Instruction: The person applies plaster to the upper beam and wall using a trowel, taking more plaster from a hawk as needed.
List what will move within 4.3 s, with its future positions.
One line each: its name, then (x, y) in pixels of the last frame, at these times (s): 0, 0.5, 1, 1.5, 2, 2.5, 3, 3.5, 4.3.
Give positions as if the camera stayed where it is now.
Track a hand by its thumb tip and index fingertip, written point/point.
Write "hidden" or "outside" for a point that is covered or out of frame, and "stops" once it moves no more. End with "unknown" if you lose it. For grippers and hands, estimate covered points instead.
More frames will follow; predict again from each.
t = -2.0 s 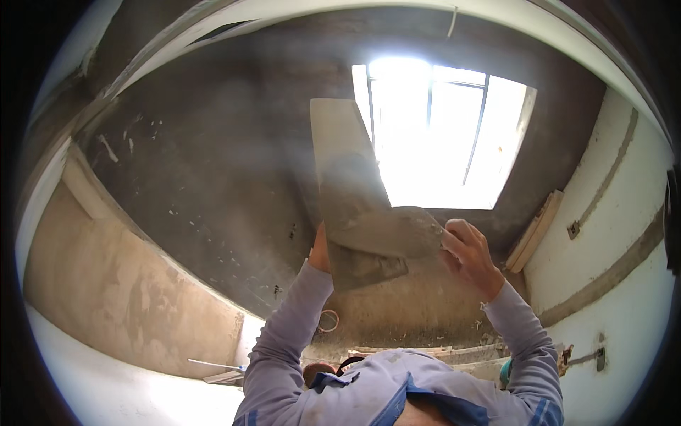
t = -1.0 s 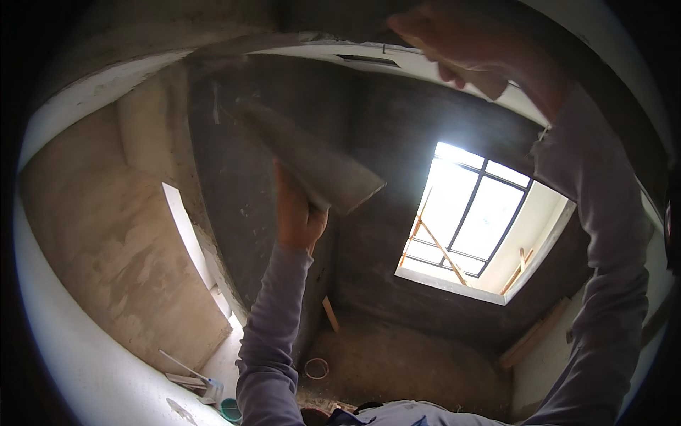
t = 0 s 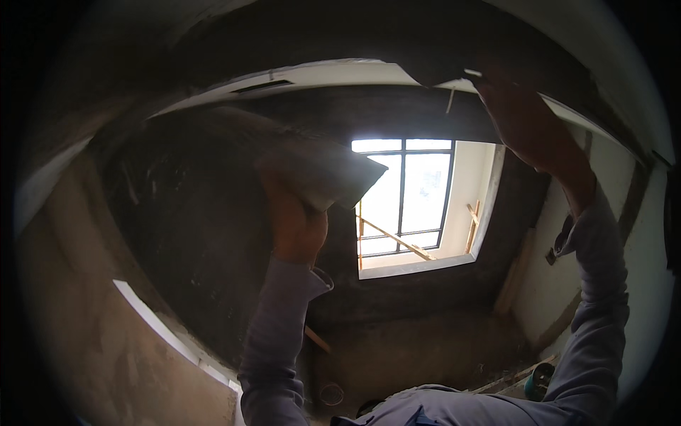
rectangular plastering hawk: (309, 163) (309, 179) (368, 196) (363, 197) (337, 198) (342, 219) (361, 251) (363, 290) (386, 270)
pointed steel trowel: (447, 64) (401, 85) (521, 115) (536, 107) (385, 18) (522, 74) (535, 196) (423, 282) (447, 243)
left hand: (265, 165)/(295, 144) (278, 189)/(295, 163) (347, 198)/(367, 182) (337, 203)/(365, 191) (355, 225)/(331, 196) (334, 251)/(340, 222) (346, 258)/(361, 246) (352, 297)/(365, 286) (382, 261)/(394, 254)
right hand: (503, 103)/(484, 82) (472, 167)/(457, 150) (550, 168)/(556, 145) (574, 163)/(568, 146) (407, 73)/(394, 47) (559, 108)/(551, 89) (558, 222)/(552, 221) (460, 284)/(461, 289) (481, 262)/(487, 250)

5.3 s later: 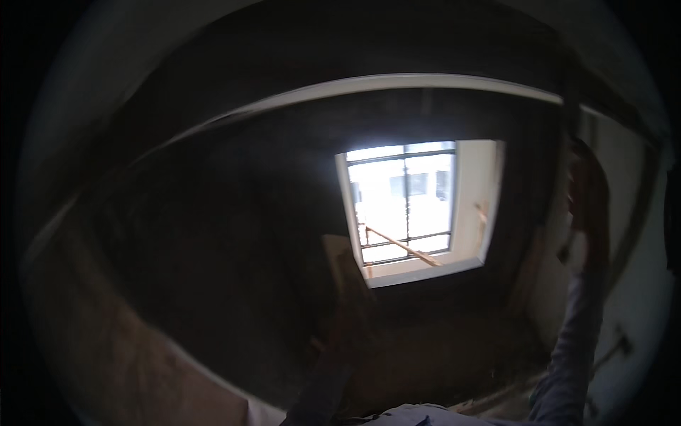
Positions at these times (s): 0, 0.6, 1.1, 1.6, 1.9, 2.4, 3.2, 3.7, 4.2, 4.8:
rectangular plastering hawk: (349, 288) (275, 331) (289, 340) (298, 293) (305, 290) (321, 279) (356, 265) (369, 249) (321, 264) (281, 292)
pointed steel trowel: (572, 115) (129, 196) (280, 143) (456, 123) (534, 159) (343, 273) (409, 230) (420, 220) (451, 108) (445, 231)
left hand: (340, 305)/(358, 298) (264, 342)/(278, 331) (281, 351)/(296, 345) (284, 301)/(300, 292) (292, 301)/(302, 289) (305, 285)/(317, 278) (346, 265)/(358, 257) (354, 271)/(366, 254) (316, 289)/(323, 276) (276, 315)/(276, 302)
right hand: (568, 157)/(559, 144) (172, 245)/(155, 225) (320, 312)/(331, 286) (448, 107)/(465, 121) (538, 163)/(539, 178) (370, 280)/(365, 292) (419, 263)/(427, 248) (414, 269)/(427, 250) (469, 160)/(456, 170) (456, 266)/(450, 266)

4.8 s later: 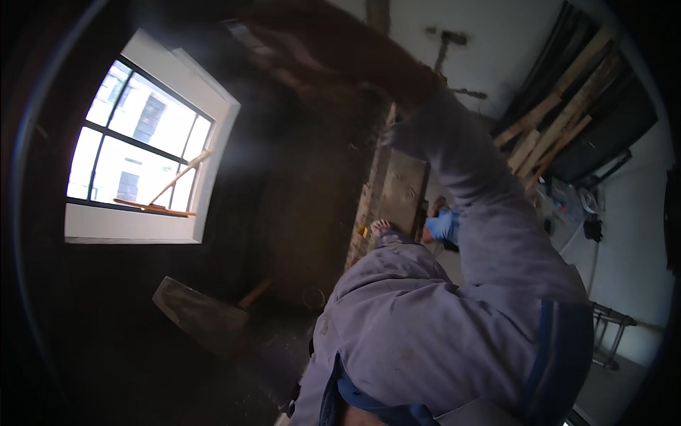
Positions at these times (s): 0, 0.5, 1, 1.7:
rectangular plastering hawk: (202, 316) (232, 307) (239, 315) (362, 408)
pointed steel trowel: (202, 27) (393, 180) (382, 188) (357, 232)
left hand: (231, 328)/(215, 324) (259, 323)/(242, 314) (253, 328)/(247, 322) (368, 406)/(364, 405)
right hand: (263, 34)/(252, 50) (404, 205)/(408, 199) (409, 209)/(410, 205) (383, 232)/(386, 224)

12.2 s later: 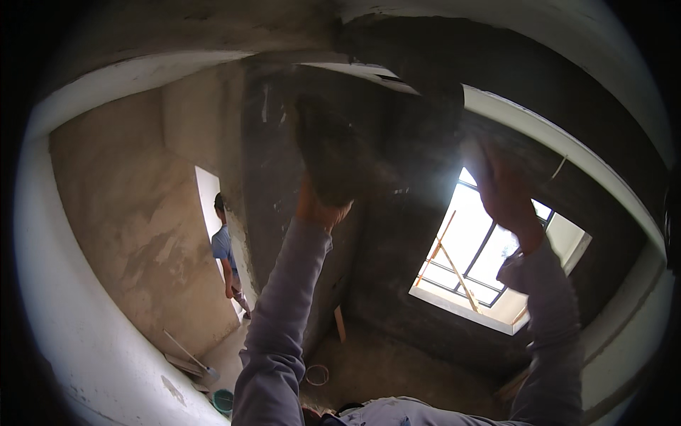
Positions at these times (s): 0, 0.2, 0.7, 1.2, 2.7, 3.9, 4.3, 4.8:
rectangular plastering hawk: (335, 152) (364, 121) (375, 109) (386, 131) (400, 165) (355, 149) (275, 202) (268, 236)
pointed steel trowel: (438, 91) (428, 59) (472, 75) (423, 44) (545, 97) (386, 59) (358, 67) (410, 89)
left hand: (321, 142)/(345, 135) (334, 115)/(357, 114) (336, 97)/(368, 95) (350, 119)/(381, 112) (365, 163)/(393, 158) (318, 152)/(345, 145) (250, 203)/(270, 186) (240, 238)/(259, 222)
right hand: (470, 166)/(474, 138) (477, 101)/(477, 90) (535, 108)/(519, 90) (478, 70)/(451, 52) (574, 118)/(561, 86) (423, 131)/(413, 91) (356, 124)/(349, 109) (385, 151)/(381, 132)

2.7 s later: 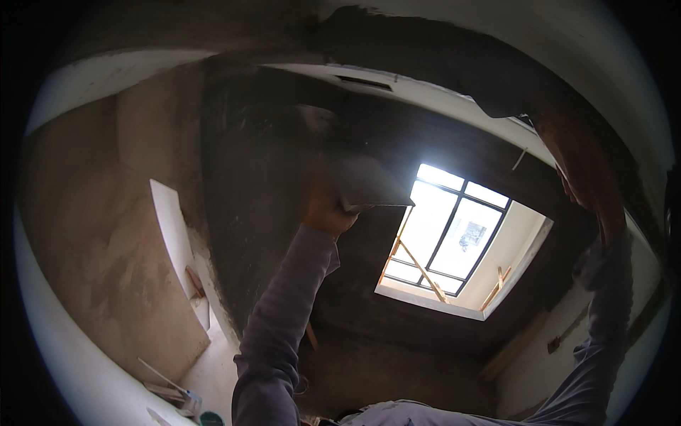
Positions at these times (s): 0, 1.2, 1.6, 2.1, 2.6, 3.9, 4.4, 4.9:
rectangular plastering hawk: (349, 165) (297, 153) (218, 221) (216, 259) (214, 273) (302, 299) (324, 317) (325, 313)
pointed steel trowel: (498, 94) (342, 57) (305, 65) (364, 88) (383, 59) (435, 270) (411, 292) (397, 276)
left hand: (313, 166)/(340, 158) (258, 160)/(286, 150) (192, 226)/(211, 204) (187, 266)/(203, 245) (190, 280)/(204, 255) (289, 310)/(290, 277) (322, 330)/(315, 298) (330, 337)/(317, 306)
right hand: (526, 112)/(515, 84) (377, 130)/(368, 89) (302, 126)/(294, 110) (340, 152)/(334, 133) (368, 116)/(359, 96) (454, 305)/(456, 279) (448, 308)/(443, 294) (429, 304)/(427, 285)

